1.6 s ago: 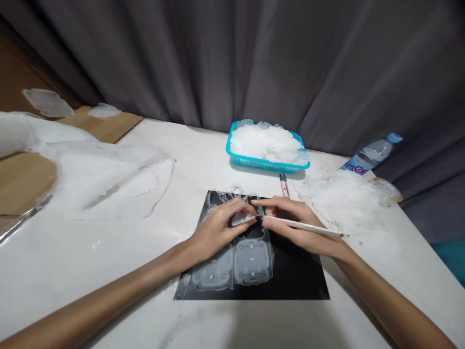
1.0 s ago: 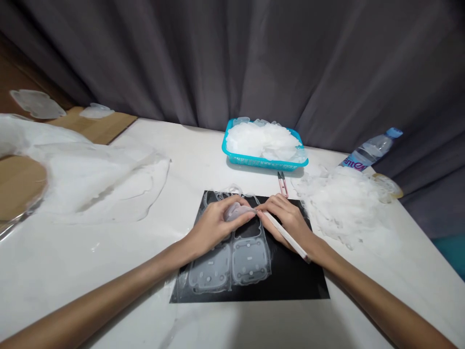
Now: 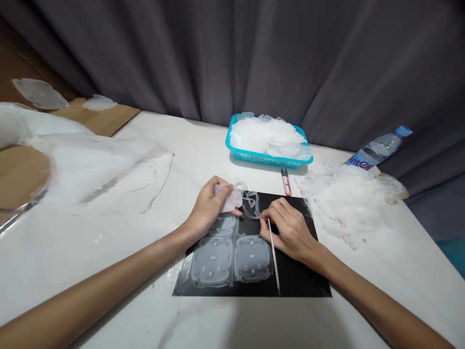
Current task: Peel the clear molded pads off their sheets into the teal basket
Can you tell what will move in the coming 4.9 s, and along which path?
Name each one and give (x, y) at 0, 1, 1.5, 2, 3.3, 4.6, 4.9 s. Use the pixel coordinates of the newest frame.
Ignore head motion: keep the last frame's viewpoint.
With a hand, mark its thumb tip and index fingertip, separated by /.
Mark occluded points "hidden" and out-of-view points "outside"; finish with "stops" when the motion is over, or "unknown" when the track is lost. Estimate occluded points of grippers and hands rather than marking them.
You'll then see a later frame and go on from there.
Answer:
white craft knife: (274, 254) (290, 232) (292, 224) (352, 163) (259, 250) (275, 276) (265, 275)
clear molded pad: (230, 197) (242, 216) (245, 218) (294, 138) hidden hidden hidden
left hand: (237, 185)/(232, 190) (250, 202)/(245, 210) (216, 246)/(228, 216) (217, 253)/(234, 216) (225, 263)/(234, 208) stops
right hand: (268, 218)/(263, 223) (258, 215)/(258, 218) (259, 213)/(261, 220) (315, 134)/(313, 143) (231, 250)/(231, 248) (237, 251)/(238, 254) (233, 250)/(234, 254)

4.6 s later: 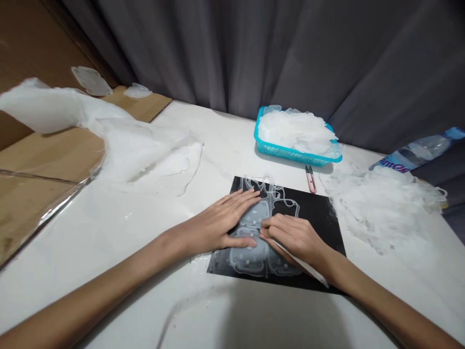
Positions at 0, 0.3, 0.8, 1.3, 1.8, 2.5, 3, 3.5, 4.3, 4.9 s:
white craft knife: (302, 264) (290, 262) (300, 265) (298, 270) (324, 190) (332, 215) (295, 234) (295, 239) (307, 228) (302, 233)
clear sheet of molded pads: (262, 244) (262, 244) (262, 244) (262, 244) (269, 218) (267, 230) (264, 239) (263, 241) (267, 229) (268, 242)
clear molded pad: (254, 215) (254, 215) (254, 215) (254, 215) (262, 201) (252, 211) (251, 213) (244, 230) (233, 196) (255, 219)
right hand: (264, 236)/(264, 240) (259, 235)/(260, 240) (269, 238)/(264, 243) (261, 233)/(253, 220) (303, 178)/(296, 182) (288, 210)/(277, 197) (265, 217)/(263, 217) (263, 221)/(260, 222) (280, 203)/(280, 209) (268, 210)/(267, 219)

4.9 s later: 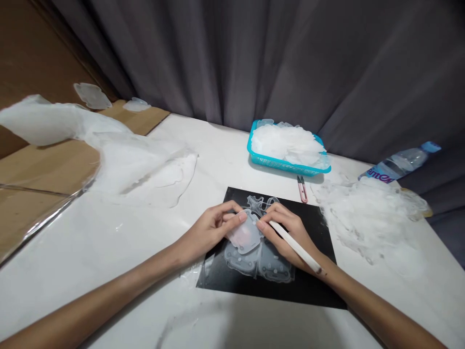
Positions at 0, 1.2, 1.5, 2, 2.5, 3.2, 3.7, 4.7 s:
white craft knife: (294, 245) (302, 256) (302, 263) (303, 264) (309, 215) (298, 148) (323, 248) (317, 261)
clear sheet of molded pads: (260, 252) (260, 252) (260, 252) (260, 252) (266, 244) (260, 239) (261, 222) (260, 219)
clear molded pad: (244, 233) (247, 233) (247, 232) (249, 235) (267, 207) (283, 140) hidden hidden
clear molded pad: (276, 266) (276, 266) (276, 266) (276, 266) (277, 258) (276, 257) (276, 233) (274, 231)
left hand: (251, 215)/(246, 223) (249, 215)/(247, 224) (246, 212)/(244, 225) (244, 213)/(233, 232) (255, 266)/(261, 225) (253, 265)/(256, 213) (254, 236)/(247, 198) (265, 262)/(275, 251)
right hand: (260, 222)/(260, 231) (271, 236)/(264, 225) (273, 234)/(267, 231) (272, 234)/(269, 233) (281, 198)/(282, 200) (288, 130)/(288, 131) (293, 235)/(282, 222) (286, 256)/(282, 255)

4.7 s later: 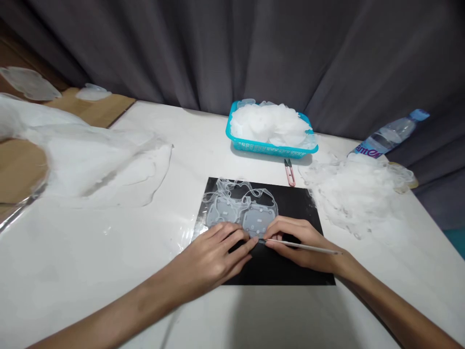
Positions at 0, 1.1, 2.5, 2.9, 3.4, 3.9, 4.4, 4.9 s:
white craft knife: (302, 247) (307, 270) (302, 258) (300, 268) (303, 281) (293, 276) (287, 280) (316, 235)
clear molded pad: (259, 221) (259, 221) (259, 221) (259, 221) (259, 221) (258, 218) (255, 219) (265, 205)
left hand: (248, 254)/(258, 241) (244, 257)/(256, 243) (244, 261)/(260, 243) (244, 261)/(260, 245) (246, 259)/(259, 243) (253, 248)/(243, 265) (258, 240)/(257, 248) (245, 248)/(236, 261)
right hand: (270, 245)/(266, 244) (272, 249)/(263, 248) (272, 249)/(265, 247) (268, 249)/(262, 245) (271, 250)/(262, 245) (263, 245)/(258, 232) (261, 246)/(256, 232) (285, 209)/(277, 209)

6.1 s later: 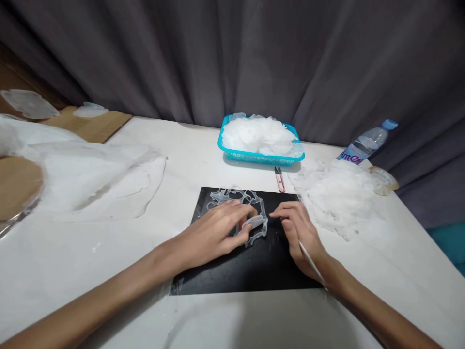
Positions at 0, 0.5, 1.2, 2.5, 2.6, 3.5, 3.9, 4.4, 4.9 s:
white craft knife: (311, 262) (272, 252) (275, 248) (273, 219) (279, 215) (264, 240) (262, 244) (271, 237) (273, 231)
clear sheet of molded pads: (243, 202) (241, 201) (252, 221) (258, 205) (259, 213) (258, 210) (258, 212) (262, 217) (256, 221)
clear molded pad: (253, 223) (252, 226) (240, 208) (243, 212) (233, 212) (239, 212) (239, 215) (237, 212) (233, 219)
left hand: (252, 227)/(252, 228) (254, 222)/(251, 222) (244, 193)/(240, 199) (250, 225)/(247, 218) (239, 230)/(237, 225) (255, 217)/(246, 210) (254, 222)/(247, 216) (247, 223)/(240, 218) (248, 216)/(232, 217)
right hand: (285, 220)/(271, 217) (269, 227)/(264, 225) (280, 229)/(278, 237) (274, 213)/(276, 218) (279, 211)/(281, 214) (254, 224)/(257, 216) (261, 219)/(259, 222) (262, 218)/(265, 216) (257, 218)/(251, 216)

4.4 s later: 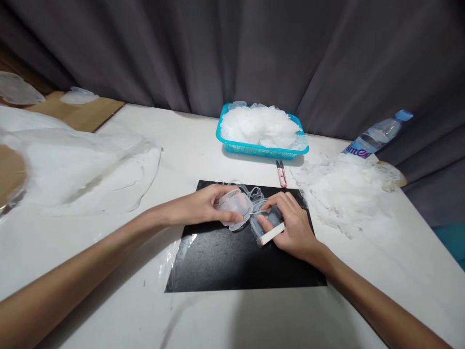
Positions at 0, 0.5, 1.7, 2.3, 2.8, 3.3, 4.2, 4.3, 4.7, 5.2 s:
white craft knife: (271, 235) (273, 228) (278, 250) (354, 171) (409, 175) (297, 203) (298, 215) (289, 221) (288, 227) (285, 231)
clear sheet of molded pads: (262, 213) (255, 217) (267, 209) (257, 209) (258, 210) (249, 210) (248, 210) (248, 210) (247, 213) (246, 213)
clear molded pad: (235, 207) (231, 215) (246, 215) (310, 177) hidden hidden hidden hidden hidden hidden
left hand: (246, 220)/(238, 214) (247, 213)/(229, 213) (249, 204)/(250, 207) (260, 231)/(264, 215) (256, 227)/(257, 210) (243, 211)/(244, 206) (248, 228)/(252, 216) (248, 230)/(252, 219) (245, 233)/(256, 218) (245, 234)/(257, 215)
right hand: (262, 215)/(265, 212) (256, 215)/(250, 213) (263, 216)/(263, 213) (326, 170)/(329, 174) (389, 141)/(342, 159) (269, 212)/(272, 208) (265, 214)/(261, 214) (262, 223)/(259, 223) (260, 231)/(256, 233) (258, 235)/(253, 236)

